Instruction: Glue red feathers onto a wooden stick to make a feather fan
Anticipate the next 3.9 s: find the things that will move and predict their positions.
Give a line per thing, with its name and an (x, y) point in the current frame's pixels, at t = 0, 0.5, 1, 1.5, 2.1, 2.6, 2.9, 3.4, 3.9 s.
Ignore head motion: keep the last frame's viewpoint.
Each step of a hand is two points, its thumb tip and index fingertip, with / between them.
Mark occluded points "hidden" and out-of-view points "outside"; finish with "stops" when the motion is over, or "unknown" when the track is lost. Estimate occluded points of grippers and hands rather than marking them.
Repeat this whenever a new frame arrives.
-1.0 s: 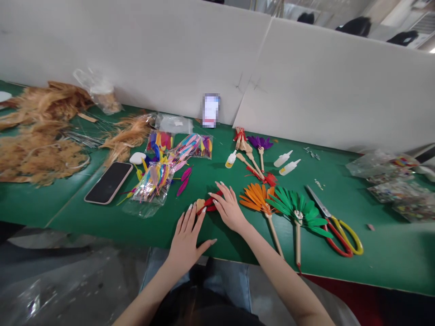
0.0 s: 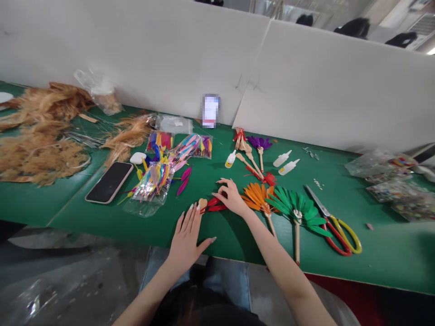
red feather: (213, 202) (210, 195) (196, 191) (193, 189) (200, 190) (203, 190) (194, 195) (191, 199) (192, 199)
left hand: (213, 238)/(202, 209) (213, 237)/(202, 209) (212, 237)/(200, 209) (206, 230)/(201, 207) (200, 187)/(189, 172) (205, 189)/(195, 171) (196, 193)/(185, 178) (191, 196)/(182, 183) (190, 200)/(182, 186)
right hand: (214, 195)/(220, 198) (208, 187)/(214, 191) (188, 187)/(194, 186) (215, 194)/(210, 191) (181, 257)/(184, 226) (183, 259)/(185, 230) stops

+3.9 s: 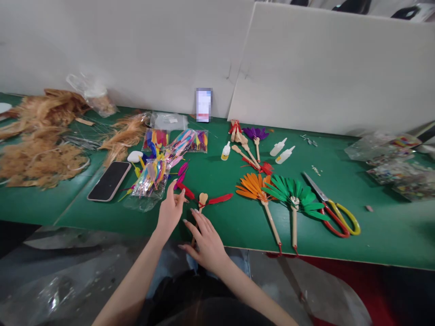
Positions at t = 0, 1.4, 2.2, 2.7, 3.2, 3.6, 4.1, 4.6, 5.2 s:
red feather: (188, 192) (194, 185) (195, 184) (195, 184) (195, 184) (199, 184) stops
magenta feather: (180, 182) (190, 178) (190, 177) (189, 177) (189, 177) (189, 177) (186, 174) (182, 174) (186, 178)
left hand: (186, 192)/(178, 181) (197, 187)/(190, 173) (197, 186)/(188, 173) (195, 185)/(186, 173) (195, 186)/(186, 173) (190, 187)/(181, 174) (192, 176)/(188, 164) (184, 176)/(184, 165) (182, 182)/(184, 172)
right hand: (182, 248)/(184, 222) (182, 247)/(184, 222) (182, 247)/(185, 222) (192, 229)/(195, 205) (192, 224)/(196, 201) (195, 222)/(196, 200) (188, 257)/(185, 231) (197, 245)/(192, 228) (201, 238)/(201, 217)

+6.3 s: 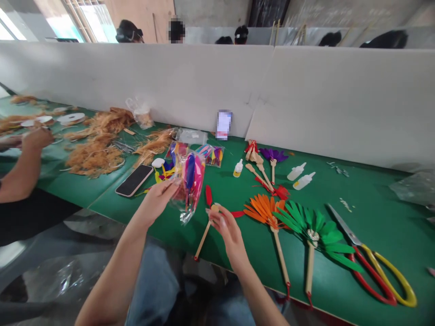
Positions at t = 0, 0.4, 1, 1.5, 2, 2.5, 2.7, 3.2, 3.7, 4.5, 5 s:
clear plastic bag of colorful feathers: (190, 183) (221, 192) (242, 199) (240, 205) (232, 208) (230, 208) (228, 209) (224, 205) (220, 203) (215, 200) (212, 198)
left hand: (182, 183)/(184, 187) (210, 193)/(212, 194) (217, 217)/(219, 213) (217, 214)/(222, 210) (216, 217)/(215, 213) (213, 215)/(211, 218) (211, 213)/(209, 217) (206, 213)/(205, 208) (199, 207)/(199, 212) (200, 212)/(195, 213) (183, 197)/(183, 200)
right hand: (222, 221)/(217, 205) (222, 201)/(217, 202) (243, 202)/(240, 203) (240, 207)/(238, 207) (231, 216)/(226, 214) (226, 216)/(221, 215) (232, 213)/(223, 214) (227, 210)/(224, 213) (224, 209)/(222, 209) (219, 206)/(218, 207) (219, 202)/(218, 203)

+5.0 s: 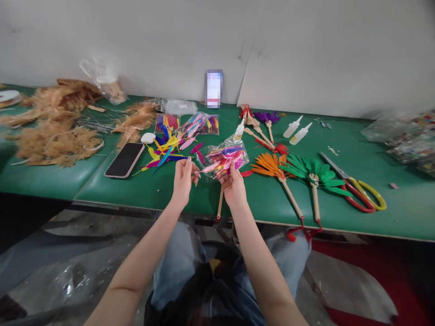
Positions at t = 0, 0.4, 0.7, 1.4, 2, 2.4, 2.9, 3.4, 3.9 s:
clear plastic bag of colorful feathers: (224, 158) (220, 159) (219, 162) (223, 166) (221, 167) stops
left hand: (194, 160)/(192, 167) (199, 167)/(197, 168) (196, 170)/(190, 166) (203, 173)/(201, 175) (201, 176)/(204, 186) (197, 178)/(203, 181) (199, 181)/(204, 174) (204, 185)/(205, 176) (207, 186)/(205, 189)
right hand: (231, 162)/(230, 163) (227, 161)/(225, 163) (227, 165)/(224, 167) (230, 174)/(227, 174) (230, 176)/(228, 179) (230, 178)/(227, 180) (223, 183)/(223, 184) (223, 183)/(223, 183) (220, 186)/(220, 187)

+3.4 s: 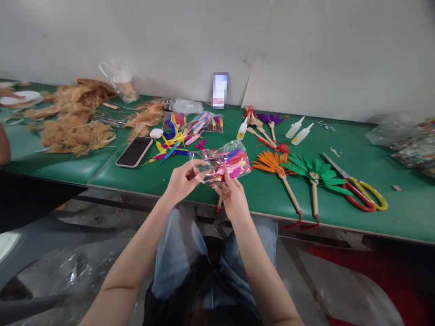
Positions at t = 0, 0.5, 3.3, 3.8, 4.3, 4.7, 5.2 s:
clear plastic bag of colorful feathers: (223, 164) (222, 164) (185, 148) stops
red feather: hidden hidden (203, 161) (225, 152) (235, 148) (241, 155) (244, 146)
left hand: (206, 173)/(208, 165) (209, 175)/(207, 178) (186, 163)/(186, 176) (211, 150)/(206, 161) (232, 149)/(225, 155) (243, 155)/(233, 164) (239, 154)/(233, 165)

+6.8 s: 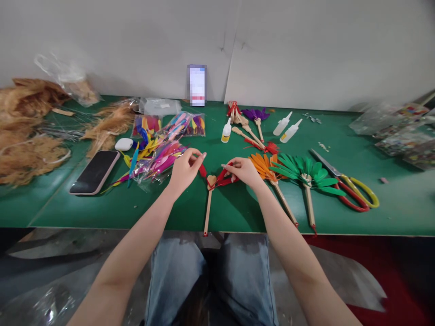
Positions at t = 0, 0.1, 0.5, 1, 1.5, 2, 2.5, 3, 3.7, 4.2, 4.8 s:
left hand: (206, 156)/(202, 158) (212, 163)/(208, 157) (217, 179)/(212, 157) (218, 184)/(213, 160) (218, 183)/(214, 160) (218, 183)/(213, 160) (215, 173)/(210, 157) (206, 162)/(208, 159) (216, 220)/(215, 198) (215, 232)/(217, 211) (209, 231)/(215, 213)
right hand: (221, 165)/(227, 170) (220, 165)/(227, 169) (221, 166)/(227, 169) (225, 162)/(228, 168) (233, 156)/(234, 163) (221, 168)/(229, 169) (222, 168)/(224, 168) (227, 166)/(234, 166) (223, 169)/(226, 169) (218, 173)/(218, 175) (215, 173)/(221, 176)

